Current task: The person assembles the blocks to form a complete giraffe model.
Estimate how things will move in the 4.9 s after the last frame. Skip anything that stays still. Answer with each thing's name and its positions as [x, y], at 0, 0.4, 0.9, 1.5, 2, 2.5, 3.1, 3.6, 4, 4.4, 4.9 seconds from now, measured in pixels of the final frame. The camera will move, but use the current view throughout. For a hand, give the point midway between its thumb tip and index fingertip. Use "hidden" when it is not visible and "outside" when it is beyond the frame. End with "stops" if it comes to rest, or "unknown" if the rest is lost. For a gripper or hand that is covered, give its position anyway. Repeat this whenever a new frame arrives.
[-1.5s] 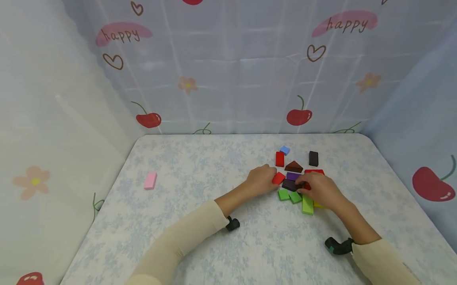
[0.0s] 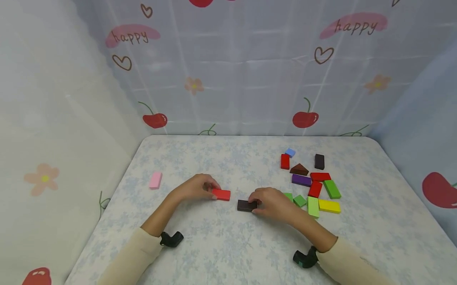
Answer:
dark brown rectangular block: [247, 206] [235, 209] [232, 208] [221, 205] stops
right hand: [253, 208] [241, 212] [239, 212] [230, 210] [228, 208] [228, 208] [233, 196] [260, 179] [291, 171] [311, 165] [321, 173]

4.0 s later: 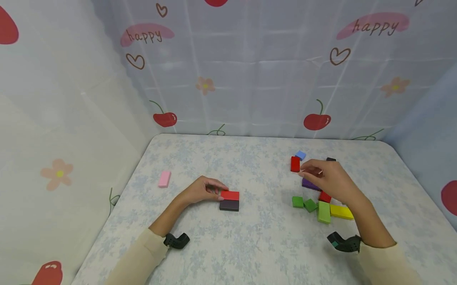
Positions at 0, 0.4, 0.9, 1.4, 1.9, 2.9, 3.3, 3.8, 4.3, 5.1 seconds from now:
red rectangular block: [332, 181] [332, 181] [332, 181] [330, 180] [329, 179] [311, 167] [291, 176] [273, 187] [264, 196] [261, 202]
right hand: [302, 175] [324, 168] [333, 177] [334, 182] [333, 183] [316, 172] [298, 180] [279, 191] [269, 200] [266, 204]

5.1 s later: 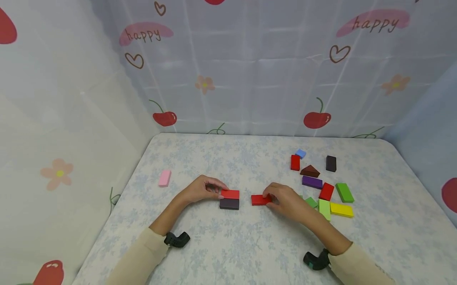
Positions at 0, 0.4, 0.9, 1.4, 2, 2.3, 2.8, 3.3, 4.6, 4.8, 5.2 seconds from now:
red rectangular block: [261, 200] [254, 197] [248, 195] stops
light green rectangular block: [325, 209] [325, 209] [325, 209] [325, 209] [325, 209] [325, 209] [325, 209] [325, 209] [320, 209] [312, 210] [282, 220]
right hand: [267, 203] [260, 201] [254, 198] unknown

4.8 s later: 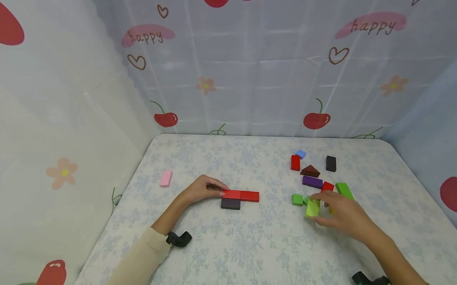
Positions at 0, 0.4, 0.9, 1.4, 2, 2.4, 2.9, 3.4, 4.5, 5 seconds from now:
light green rectangular block: [313, 208] [284, 217] [262, 213] [262, 212] [257, 213] [253, 210] [249, 206] stops
right hand: [312, 210] [283, 220] [263, 214] [264, 216] [265, 217] [260, 214] [256, 212] [256, 210] [329, 186] [343, 190]

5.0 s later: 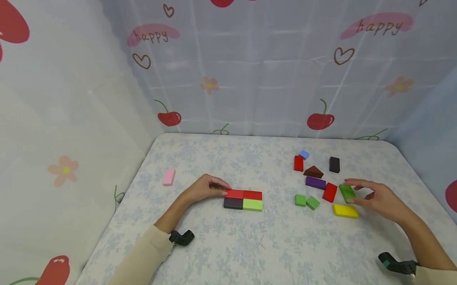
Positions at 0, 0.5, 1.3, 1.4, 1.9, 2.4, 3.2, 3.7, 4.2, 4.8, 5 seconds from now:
green rectangular block: [348, 192] [348, 193] [350, 195] [351, 193] [345, 191] [313, 195] [262, 211] [243, 220] [234, 228] [231, 225] [232, 224]
right hand: [347, 192] [350, 197] [352, 195] [352, 194] [346, 194] [315, 199] [263, 216] [243, 224] [234, 232] stops

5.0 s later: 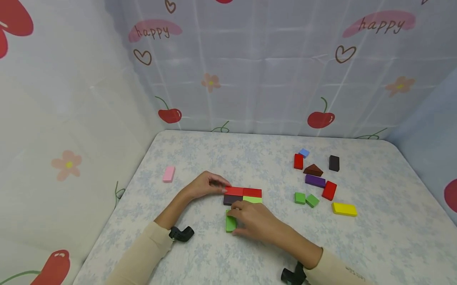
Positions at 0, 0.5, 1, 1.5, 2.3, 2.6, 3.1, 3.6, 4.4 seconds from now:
right hand: [232, 226] [234, 229] [232, 225] [231, 223] [231, 222] [235, 217] [259, 187] [296, 165] [331, 159]

